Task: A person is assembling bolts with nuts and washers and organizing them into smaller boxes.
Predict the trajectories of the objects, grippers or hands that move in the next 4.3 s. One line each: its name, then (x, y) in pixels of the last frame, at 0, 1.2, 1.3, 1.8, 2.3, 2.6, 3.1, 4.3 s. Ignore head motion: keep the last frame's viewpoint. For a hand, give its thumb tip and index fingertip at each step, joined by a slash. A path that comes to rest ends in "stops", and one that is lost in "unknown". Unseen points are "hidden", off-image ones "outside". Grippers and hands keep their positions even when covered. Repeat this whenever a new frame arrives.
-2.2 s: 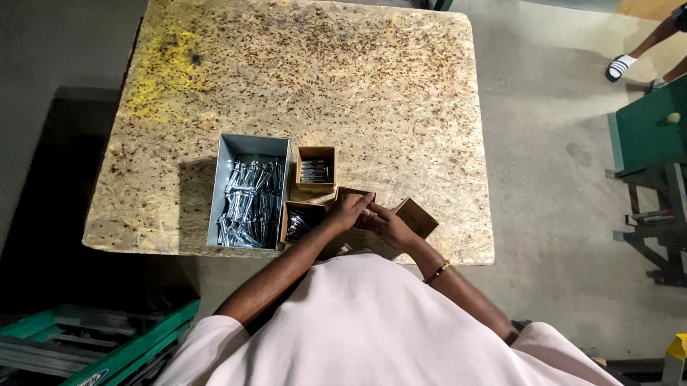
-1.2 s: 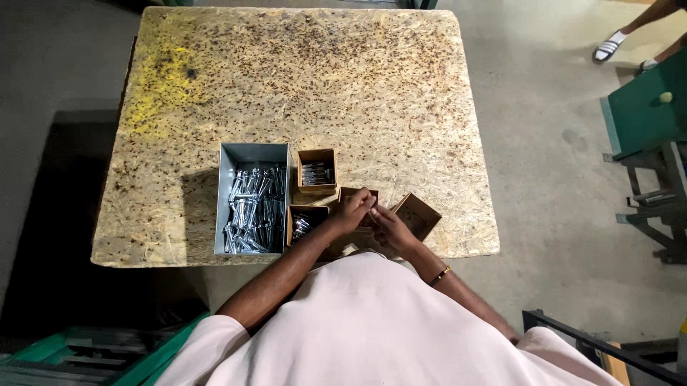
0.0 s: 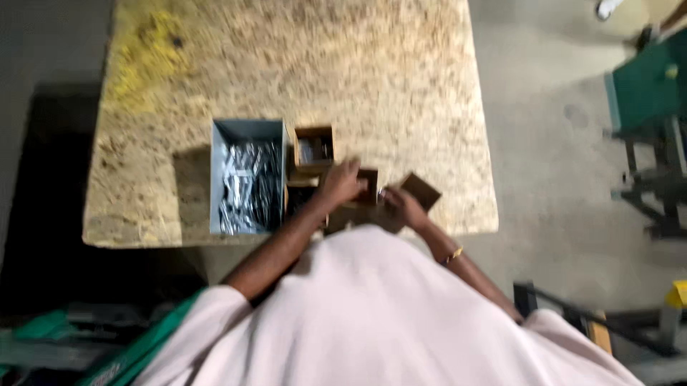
silver anchor bolt: hidden (352, 169) (341, 168) (330, 149) hidden hidden hidden hidden
left hand: (372, 180)/(360, 168) (346, 184)/(340, 174) (332, 184)/(328, 177) (312, 196)/(310, 201) (320, 200)/(314, 205) (321, 209)/(317, 210) (317, 209)/(317, 207) (266, 187)/(267, 183)
right hand: (384, 194)/(381, 187) (367, 148)/(358, 161) (357, 147)/(347, 160) (329, 151)/(333, 152) (313, 141)/(312, 139) (288, 210)/(280, 215) (297, 307)/(291, 317) (360, 167)/(357, 171)

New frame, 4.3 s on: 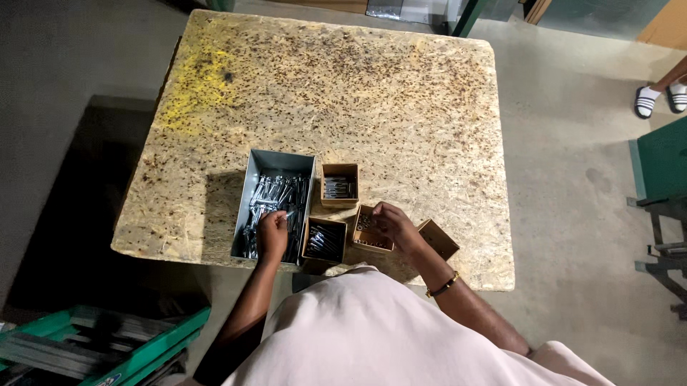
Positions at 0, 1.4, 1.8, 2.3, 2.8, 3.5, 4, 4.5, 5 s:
silver anchor bolt: (282, 216) (355, 220) (377, 226) (367, 218) (360, 226) (361, 229) (364, 222) stops
left hand: (284, 219)/(286, 215) (353, 221)/(352, 225) (369, 240)/(363, 227) (368, 230)/(371, 216) (364, 226)/(363, 233) (365, 233)/(374, 214) (373, 228)/(377, 216) (377, 226)/(372, 215) (381, 227)/(378, 215)
right hand: (377, 211)/(373, 214) (362, 220)/(365, 219) (377, 206)/(369, 211) (374, 204)/(371, 204) (373, 213)/(374, 220) (370, 216)/(362, 220) (378, 220)/(377, 218) (384, 216)/(381, 214) (377, 215)/(378, 220)

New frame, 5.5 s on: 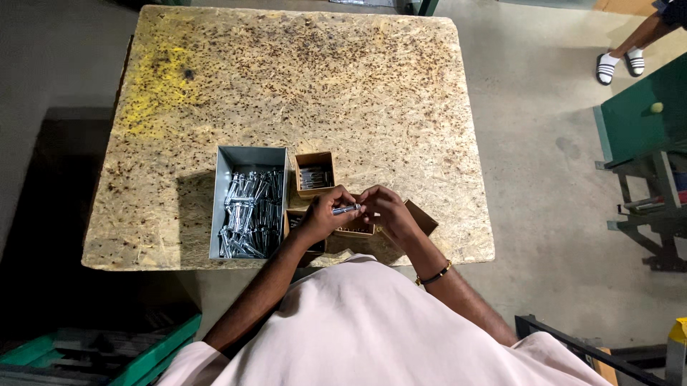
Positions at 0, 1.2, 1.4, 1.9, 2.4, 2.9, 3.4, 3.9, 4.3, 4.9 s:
right hand: (362, 203)/(360, 199) (362, 201)/(361, 201) (368, 201)/(366, 198) (364, 198)/(364, 194) (362, 196)/(360, 195) (361, 200)/(361, 198) (360, 200)/(360, 201) (359, 214)/(360, 202) (364, 208)/(363, 204) (383, 216)/(391, 212)

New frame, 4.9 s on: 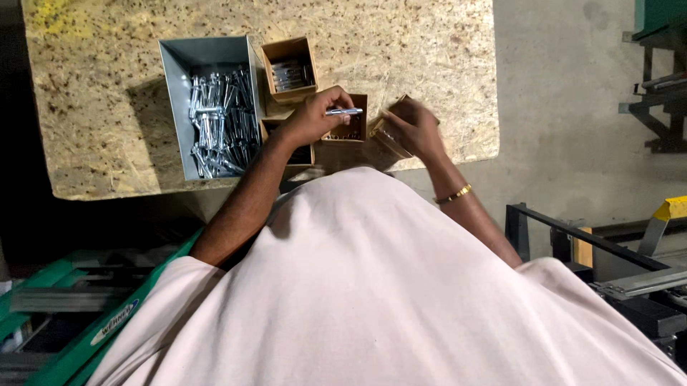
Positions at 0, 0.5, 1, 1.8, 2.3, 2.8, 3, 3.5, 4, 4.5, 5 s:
silver anchor bolt: (343, 112) (309, 120) (304, 81) hidden hidden hidden hidden hidden hidden hidden hidden
silver anchor bolt: hidden hidden hidden hidden hidden hidden hidden hidden (220, 80) (316, 99) (356, 120)
left hand: (348, 118)/(351, 106) (295, 133)/(294, 120) (288, 132)/(289, 142) (296, 140)/(297, 141) (232, 111)/(219, 106) (230, 103)/(216, 97) (229, 119)/(214, 111) (207, 163)/(196, 166) (214, 155)/(202, 149) (301, 100)/(298, 90) (352, 111)/(351, 121)
right hand: (376, 116)/(385, 111) (329, 114)/(334, 111) (319, 80)/(328, 83) (296, 51)/(308, 66) (323, 111)/(315, 99) (285, 113)/(280, 107) (249, 96)/(253, 99) (236, 95)/(246, 95) (228, 90)/(229, 92) (334, 100)/(334, 95) (361, 124)/(355, 114)

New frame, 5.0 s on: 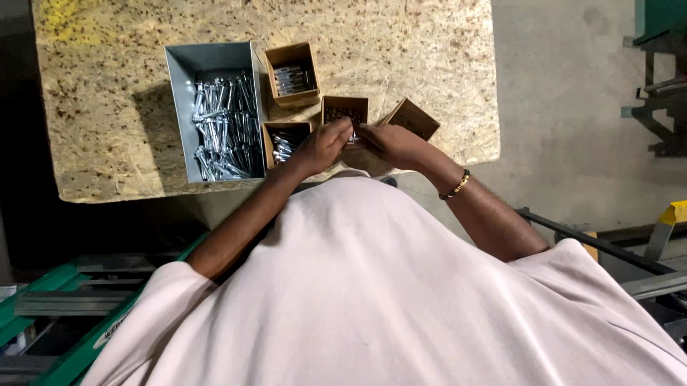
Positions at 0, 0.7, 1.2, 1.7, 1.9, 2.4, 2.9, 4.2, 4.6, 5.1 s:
silver anchor bolt: (353, 137) (349, 134) (350, 130) (348, 125) (349, 124) (350, 121) (349, 119) (304, 100) (329, 98) (295, 85)
left hand: (349, 129)/(349, 138) (346, 126)/(346, 121) (349, 117)/(349, 127) (347, 111)/(348, 122) (346, 110)/(349, 125) (349, 108)/(352, 122) (349, 111)/(348, 121) (309, 96)/(300, 106) (323, 117)/(312, 111) (285, 134)/(286, 140)
right hand: (358, 141)/(353, 131) (363, 144)/(358, 114) (351, 136)/(353, 123) (351, 127)/(351, 123) (349, 129)/(353, 124) (349, 126)/(355, 123) (350, 123)/(355, 118) (388, 98)/(397, 117) (338, 75)/(331, 95) (298, 86)/(303, 93)

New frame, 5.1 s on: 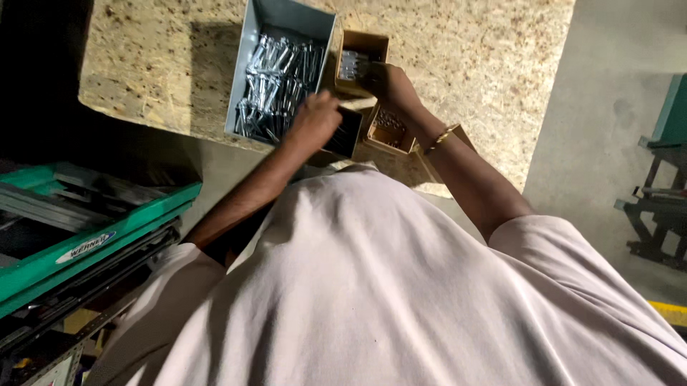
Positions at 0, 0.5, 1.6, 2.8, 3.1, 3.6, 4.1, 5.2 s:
silver anchor bolt: hidden hidden hidden hidden hidden (265, 76) (273, 78) (374, 115)
left hand: (333, 115)/(332, 121) (319, 124)/(321, 114) (259, 110)/(263, 100) (270, 105)/(271, 94) (267, 92)/(267, 81) (240, 82)/(227, 61) (251, 87)/(239, 83) (373, 114)/(373, 108)
right hand: (362, 73)/(363, 81) (352, 49)/(362, 66) (384, 34)/(382, 33) (349, 66)/(343, 70) (310, 105)/(308, 97) (270, 90)/(267, 79) (301, 96)/(302, 90) (379, 127)/(382, 114)

